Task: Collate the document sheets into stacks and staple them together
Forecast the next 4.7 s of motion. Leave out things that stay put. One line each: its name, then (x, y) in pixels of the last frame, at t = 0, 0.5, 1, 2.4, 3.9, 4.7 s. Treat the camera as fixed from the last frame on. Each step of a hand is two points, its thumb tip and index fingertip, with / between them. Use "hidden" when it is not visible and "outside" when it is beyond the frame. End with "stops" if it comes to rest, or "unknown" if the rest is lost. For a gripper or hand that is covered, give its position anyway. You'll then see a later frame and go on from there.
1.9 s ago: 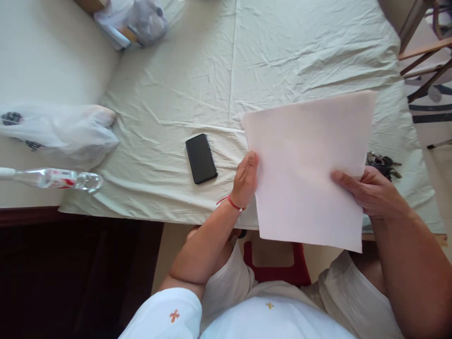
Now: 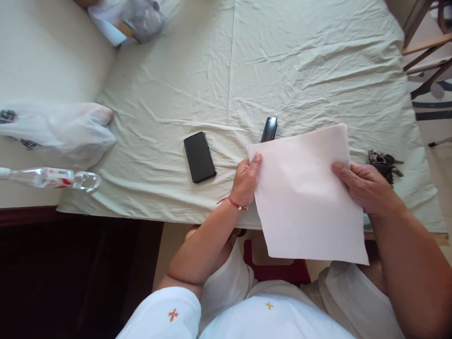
stack of white document sheets: (306, 195) (302, 192) (303, 194) (301, 207) (294, 209) (305, 227)
left hand: (265, 150)/(270, 156) (258, 149)/(266, 158) (274, 164)/(273, 162) (299, 196)/(295, 188) (271, 167)/(265, 178) (259, 163)/(257, 175)
right hand: (331, 166)/(321, 172) (327, 164)/(318, 169) (329, 164)/(322, 161) (304, 174)/(293, 170) (289, 163)/(299, 172) (284, 150)/(288, 155)

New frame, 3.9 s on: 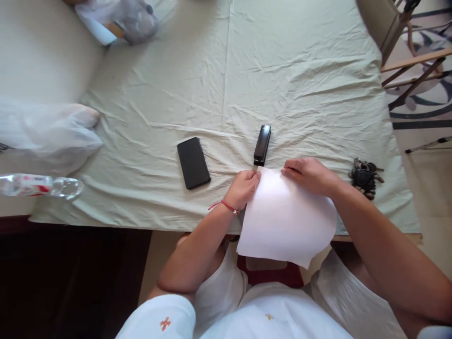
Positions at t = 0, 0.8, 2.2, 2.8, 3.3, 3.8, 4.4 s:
stack of white document sheets: (288, 215) (298, 232) (294, 230) (289, 228) (288, 228) (285, 224) (269, 210)
left hand: (266, 173)/(261, 184) (255, 170)/(252, 181) (265, 188)/(266, 172) (265, 189)/(260, 166) (267, 186)/(247, 163) (263, 188)/(261, 188) (255, 189)/(247, 193)
right hand: (284, 170)/(293, 178) (278, 157)/(282, 161) (278, 159)/(282, 164) (278, 162)/(258, 147) (282, 163)/(259, 154) (286, 159)/(278, 136) (298, 163)/(311, 135)

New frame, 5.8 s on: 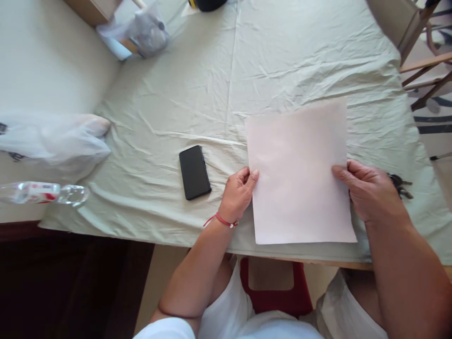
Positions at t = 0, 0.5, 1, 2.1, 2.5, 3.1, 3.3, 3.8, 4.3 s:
stack of white document sheets: (300, 176) (307, 170) (296, 177) (289, 170) (281, 168) (274, 181) (276, 182) (280, 184) (297, 185)
left hand: (263, 170)/(261, 179) (265, 174)/(266, 180) (257, 170)/(258, 169) (262, 184)/(269, 181) (256, 181)/(266, 178) (272, 186)/(272, 196) (278, 188)/(275, 194) (277, 191)/(276, 195) (275, 191)/(274, 195)
right hand: (330, 167)/(328, 165) (343, 158)/(340, 160) (327, 166)/(322, 161) (313, 184)/(312, 160) (306, 189)/(302, 169) (301, 220)/(282, 213) (300, 221)/(284, 216) (363, 149)/(335, 150) (321, 172)/(318, 156)

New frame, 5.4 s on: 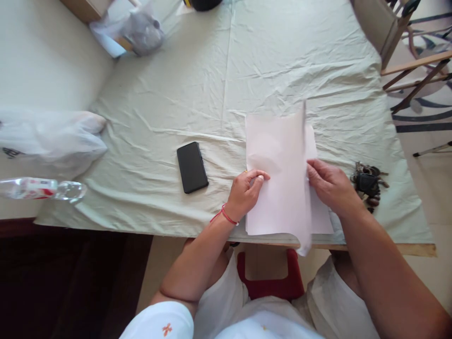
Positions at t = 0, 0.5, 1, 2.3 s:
left hand: (262, 176)/(269, 180) (271, 176)/(269, 183) (269, 177)/(268, 182) (258, 173)/(254, 179)
right hand: (302, 169)/(296, 170) (283, 182)/(285, 153) (304, 163)/(297, 149) (316, 159)/(322, 165)

